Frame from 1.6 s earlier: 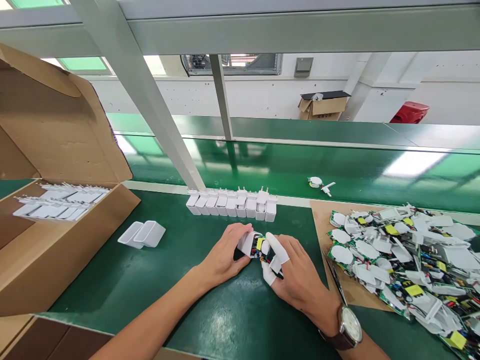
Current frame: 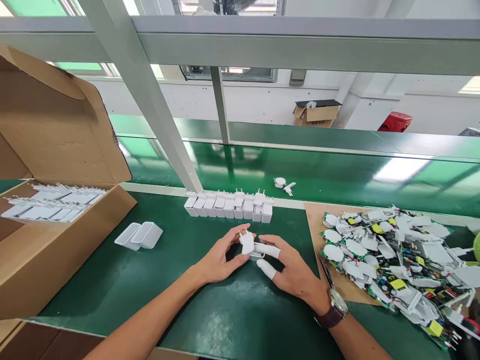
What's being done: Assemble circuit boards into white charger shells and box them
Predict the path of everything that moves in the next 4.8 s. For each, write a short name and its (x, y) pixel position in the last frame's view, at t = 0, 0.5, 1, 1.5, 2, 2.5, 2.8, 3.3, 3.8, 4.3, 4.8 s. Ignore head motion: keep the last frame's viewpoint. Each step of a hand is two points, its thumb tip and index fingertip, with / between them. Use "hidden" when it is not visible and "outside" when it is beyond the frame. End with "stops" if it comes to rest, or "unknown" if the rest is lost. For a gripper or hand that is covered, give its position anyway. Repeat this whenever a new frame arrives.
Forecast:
circuit board with white plug cap: (252, 248) (250, 247) (247, 244) (253, 249) (256, 246) (246, 253) (248, 254) (244, 254) (255, 244) (264, 236) (256, 256)
circuit board with white plug cap: (282, 184) (279, 184) (307, 191) (319, 216) stops
left hand: (247, 256)/(249, 227) (282, 191)/(282, 187) (324, 186)/(312, 188) (292, 209)/(296, 200) (248, 300)/(234, 225) (249, 268)/(238, 227) (252, 279)/(238, 228) (246, 265)/(238, 228) (256, 268)/(246, 235) (253, 271)/(249, 240) (250, 268)/(258, 257)
right hand: (264, 259)/(256, 248) (258, 264)/(249, 255) (260, 265)/(256, 258) (262, 266)/(252, 256) (264, 262)/(251, 252) (260, 262)/(251, 246) (263, 268)/(250, 253) (260, 265)/(249, 251) (264, 246)/(253, 255) (261, 252)/(258, 247) (251, 269)/(261, 230)

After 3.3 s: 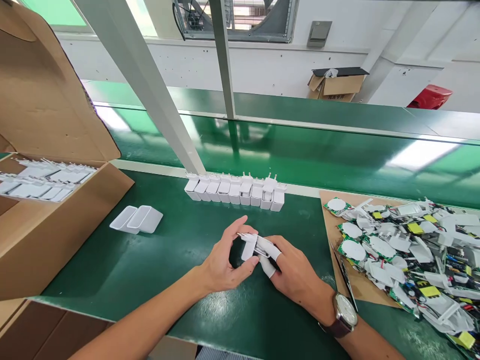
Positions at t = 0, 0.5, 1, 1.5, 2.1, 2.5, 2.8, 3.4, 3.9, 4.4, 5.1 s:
white charger shell: (257, 247) (267, 250) (262, 245) (265, 251) (267, 246) (271, 228) (305, 199) (288, 200) stops
circuit board with white plug cap: (251, 246) (264, 238) (274, 228) (265, 249) (268, 243) hidden hidden hidden hidden hidden hidden
circuit board with white plug cap: (337, 206) (337, 206) (337, 206) (337, 206) (337, 206) (337, 206) (337, 206) (337, 206) (337, 206) (335, 202) (273, 241)
white charger shell: (146, 219) (146, 219) (146, 219) (146, 219) (146, 219) (146, 219) (146, 219) (146, 219) (136, 224) (206, 229) (240, 240)
left hand: (253, 259)/(244, 218) (265, 264)/(254, 228) (262, 267)/(257, 234) (258, 264)/(268, 254) (263, 261)/(276, 254) (269, 240)/(266, 238) (301, 209)/(296, 205) (278, 196)/(277, 180) (143, 225)/(135, 218) (210, 239)/(200, 243) (245, 261)/(247, 237)
right hand: (268, 258)/(256, 242) (276, 241)/(261, 249) (271, 246)/(266, 239) (258, 261)/(270, 219) (258, 263)/(269, 216) (264, 258)/(271, 223) (268, 258)/(269, 233) (267, 257)/(264, 242) (265, 266)/(260, 262) (352, 211)/(342, 207) (274, 257)/(268, 230)

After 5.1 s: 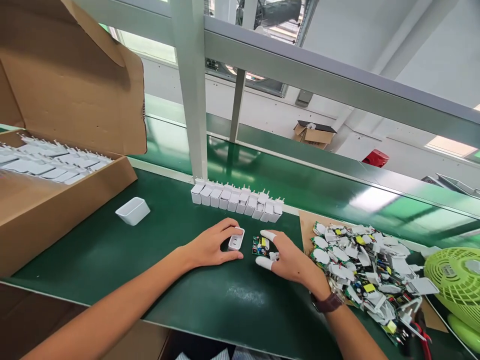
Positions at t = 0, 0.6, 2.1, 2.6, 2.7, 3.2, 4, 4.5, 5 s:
circuit board with white plug cap: (262, 246) (263, 237) (258, 242) (245, 242) (245, 241) (245, 243) (247, 242) (246, 238) (243, 248)
white charger shell: (236, 239) (237, 239) (244, 240) (251, 241) (252, 241) (252, 243) (252, 244) (253, 241) (247, 250)
left hand: (240, 257)/(243, 237) (237, 255)/(242, 220) (243, 249)/(254, 223) (243, 247)/(252, 219) (244, 245)/(250, 216) (247, 254)/(243, 209) (246, 248)/(246, 213) (246, 253)/(247, 214) (246, 248)/(247, 239)
right hand: (263, 257)/(260, 234) (272, 248)/(270, 225) (265, 254)/(266, 228) (259, 253)/(252, 238) (258, 252)/(249, 239) (260, 252)/(250, 240) (258, 254)/(255, 238) (257, 252)/(249, 238) (245, 268)/(250, 232)

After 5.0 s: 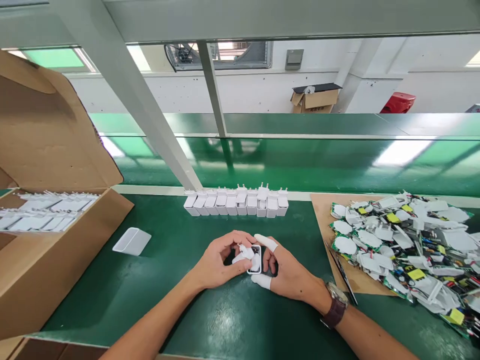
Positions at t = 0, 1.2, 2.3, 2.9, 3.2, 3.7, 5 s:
white charger shell: (254, 259) (280, 201) (292, 207) stops
white charger shell: (132, 241) (132, 241) (132, 241) (161, 235) (235, 235) (239, 235) (240, 247)
circuit board with white plug cap: hidden hidden hidden hidden hidden (361, 254) (260, 258)
left hand: (249, 261)/(249, 250) (288, 217)/(285, 193) (174, 179)/(140, 142) (165, 234)/(160, 238) (239, 240)/(239, 238) (240, 241)/(244, 239) (251, 262)/(248, 235)
right hand: (256, 279)/(255, 236) (258, 274)/(256, 250) (263, 274)/(256, 262) (332, 258)/(320, 251) (365, 254)/(352, 250) (354, 249)/(345, 218) (283, 261)/(268, 243)

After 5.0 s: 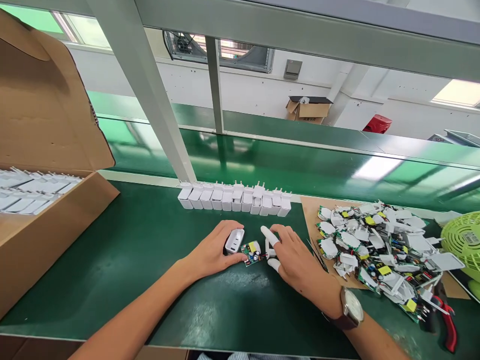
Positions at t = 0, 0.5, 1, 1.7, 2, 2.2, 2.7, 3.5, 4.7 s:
white charger shell: (234, 241) (235, 242) (235, 238) (243, 243) (244, 244) (243, 244) (244, 244) (251, 248) (247, 245)
circuit board with white plug cap: (253, 252) (252, 252) (263, 238) (263, 243) (261, 243) (260, 243) (259, 243) (249, 249) (246, 241)
left hand: (244, 255)/(243, 230) (244, 260)/(243, 230) (235, 252)/(239, 215) (242, 252)/(248, 220) (242, 251)/(249, 219) (243, 251)/(249, 219) (244, 253)/(248, 220) (247, 263)/(253, 222) (243, 246)/(251, 233)
right hand: (274, 256)/(261, 238) (262, 263)/(253, 238) (272, 251)/(267, 229) (267, 255)/(268, 229) (267, 255)/(269, 230) (267, 255)/(268, 229) (265, 256)/(265, 231) (265, 258)/(258, 238) (260, 256)/(249, 244)

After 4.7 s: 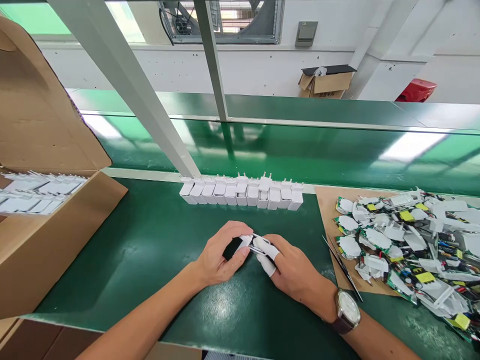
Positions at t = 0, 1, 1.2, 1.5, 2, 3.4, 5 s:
white charger shell: (253, 244) (258, 253) (256, 253) (260, 246) (261, 250) (175, 196) outside
circuit board with white plug cap: (250, 243) (254, 243) (255, 243) (256, 243) (261, 247) hidden hidden
assembled white chargers: (191, 192) (191, 192) (191, 192) (191, 192) (191, 192) (187, 199) outside
left hand: (246, 250)/(254, 236) (261, 268)/(257, 237) (262, 277)/(255, 233) (253, 257)/(256, 238) (272, 271)/(262, 254) (187, 216)/(192, 180) outside
right hand: (267, 258)/(254, 246) (267, 245)/(253, 247) (266, 246)/(257, 243) (260, 261)/(267, 224) (257, 266)/(259, 225) (259, 258)/(258, 240) unknown

